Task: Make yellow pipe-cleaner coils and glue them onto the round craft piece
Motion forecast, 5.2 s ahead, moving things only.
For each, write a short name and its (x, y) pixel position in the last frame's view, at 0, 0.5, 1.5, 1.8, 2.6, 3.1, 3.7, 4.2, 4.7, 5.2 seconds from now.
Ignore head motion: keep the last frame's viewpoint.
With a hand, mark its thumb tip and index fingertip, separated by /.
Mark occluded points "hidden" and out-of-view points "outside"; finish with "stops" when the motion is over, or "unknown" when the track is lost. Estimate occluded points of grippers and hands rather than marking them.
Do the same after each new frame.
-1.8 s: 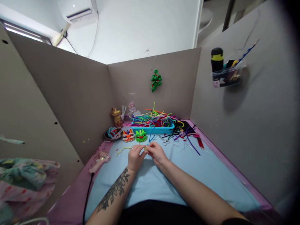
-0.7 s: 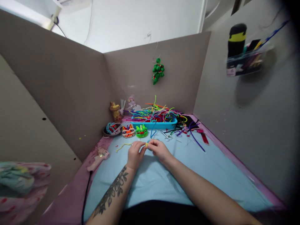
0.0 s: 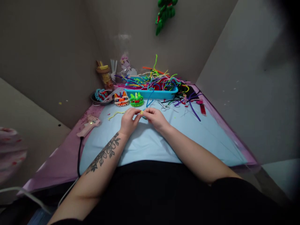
left hand: (142, 114)/(141, 113) (142, 114)/(142, 115) (143, 114)/(141, 116) (143, 114)/(141, 116) (140, 112)/(139, 116) (139, 113)/(139, 117) stops

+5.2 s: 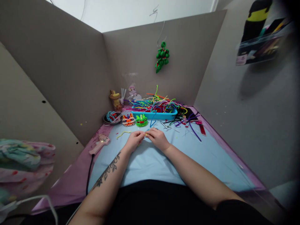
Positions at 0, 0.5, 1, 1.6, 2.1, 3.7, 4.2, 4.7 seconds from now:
small yellow pipe-cleaner coil: (145, 134) (145, 133) (139, 144) stops
long yellow pipe cleaner: hidden hidden hidden hidden hidden hidden (183, 105) (187, 83)
left hand: (146, 133)/(145, 139) (145, 132)/(144, 137) (138, 138)/(137, 140) (139, 137)/(138, 138) (137, 137)/(138, 138) (138, 135)/(139, 136) unknown
right hand: (146, 135)/(144, 134) (147, 133)/(145, 134) (152, 128)/(151, 129) (153, 128)/(151, 131) (147, 134)/(146, 135) (183, 109)/(182, 111) (183, 99)/(183, 100) (193, 77)/(193, 81)

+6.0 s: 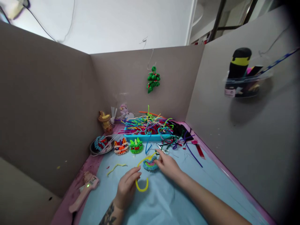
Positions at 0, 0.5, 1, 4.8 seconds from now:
long yellow pipe cleaner: (138, 175) (116, 164) outside (147, 202)
left hand: (136, 178)/(141, 173) (112, 165)/(112, 162) (130, 188)/(134, 183) (131, 182)/(133, 185)
right hand: (157, 160)/(155, 152) (180, 152)/(174, 149) (171, 154)/(165, 150) unknown

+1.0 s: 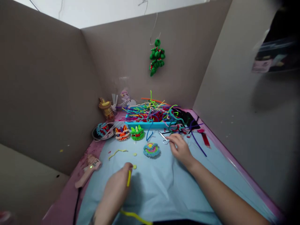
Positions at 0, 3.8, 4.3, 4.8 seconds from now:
long yellow pipe cleaner: (125, 206) (144, 186) stops
left hand: (127, 173)/(132, 168) (129, 167)/(131, 169) stops

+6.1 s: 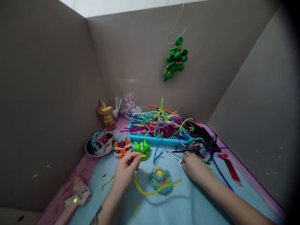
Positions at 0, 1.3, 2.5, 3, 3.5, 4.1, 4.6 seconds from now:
long yellow pipe cleaner: (150, 193) (164, 132) (166, 141) (166, 141) (165, 141) (167, 132) (167, 142)
left hand: (141, 157)/(142, 156) (152, 134)/(154, 134) (163, 139)/(166, 138) (162, 140)/(166, 140) (160, 136)/(162, 137) (160, 137)/(162, 136) (161, 139)/(164, 140)
right hand: (185, 162)/(183, 163) (173, 136)/(176, 135) (168, 135)/(167, 136) (169, 137)/(166, 136) (169, 137)/(165, 136) (165, 139)/(163, 134) (173, 137)/(168, 136)

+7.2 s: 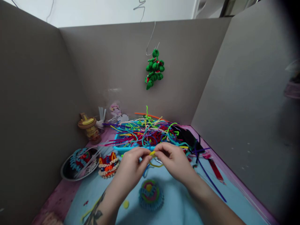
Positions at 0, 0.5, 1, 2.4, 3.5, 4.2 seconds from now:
long yellow pipe cleaner: (155, 160) (160, 160) (166, 150) (162, 166) (168, 150) (170, 150)

